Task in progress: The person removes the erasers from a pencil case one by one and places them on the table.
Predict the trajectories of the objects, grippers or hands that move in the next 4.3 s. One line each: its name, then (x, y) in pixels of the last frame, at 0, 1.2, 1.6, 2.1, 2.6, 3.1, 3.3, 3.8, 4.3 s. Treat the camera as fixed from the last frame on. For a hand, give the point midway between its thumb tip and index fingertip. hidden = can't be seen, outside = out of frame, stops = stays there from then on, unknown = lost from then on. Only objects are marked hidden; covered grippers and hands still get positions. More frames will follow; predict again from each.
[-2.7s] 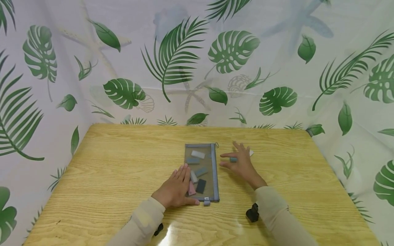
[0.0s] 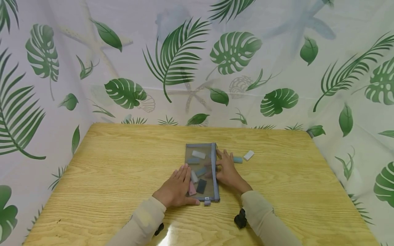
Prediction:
grey-blue eraser: (201, 172) (201, 172) (202, 171) (207, 170) (211, 169) (220, 165) (222, 164) (230, 164) (238, 164)
right hand: (212, 166) (212, 166) (216, 166) (217, 164) (221, 163) (227, 161) (230, 161) (238, 160) (245, 161)

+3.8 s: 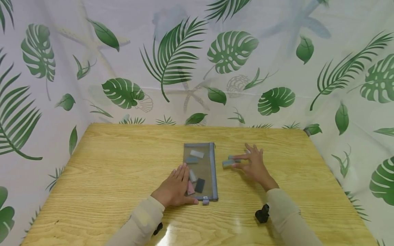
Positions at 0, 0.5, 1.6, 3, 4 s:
grey-blue eraser: (228, 163) (236, 163) (245, 166) stops
right hand: (236, 159) (243, 160) (251, 162) (252, 162) (248, 154)

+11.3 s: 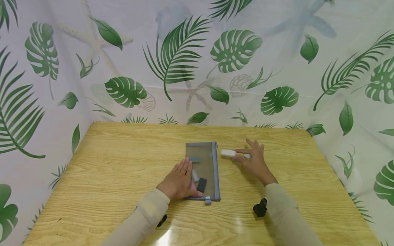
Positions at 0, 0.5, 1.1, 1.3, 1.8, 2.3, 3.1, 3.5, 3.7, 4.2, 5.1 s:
long white eraser: (228, 153) (242, 153) (255, 157) (257, 158) (260, 161) stops
right hand: (237, 152) (250, 152) (262, 156) (265, 158) (267, 160) (267, 161) (267, 162) (267, 162) (267, 162) (266, 159) (240, 154)

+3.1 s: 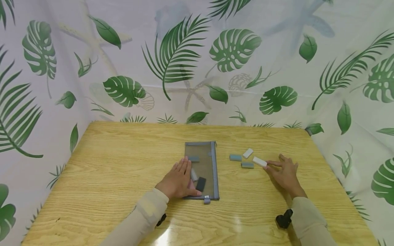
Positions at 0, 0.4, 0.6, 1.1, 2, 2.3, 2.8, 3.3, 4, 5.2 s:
right hand: (266, 162) (266, 161) (266, 161) (265, 158) (239, 153) (229, 155) (220, 155) (218, 156) (215, 157) (214, 159)

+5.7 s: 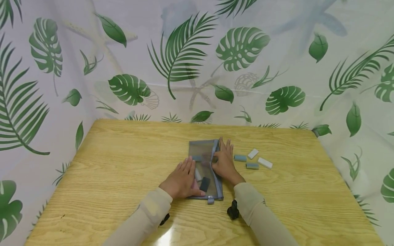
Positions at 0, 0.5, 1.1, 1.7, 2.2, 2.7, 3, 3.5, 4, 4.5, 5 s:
blue-green eraser: (198, 158) (198, 158) (198, 158) (198, 158) (199, 157) (204, 158) (207, 157) (213, 157) (224, 158) (229, 160) (233, 161)
right hand: (218, 160) (218, 160) (219, 160) (219, 160) (219, 159) (218, 156) (221, 154) (224, 154) (232, 156) (238, 157) (241, 159)

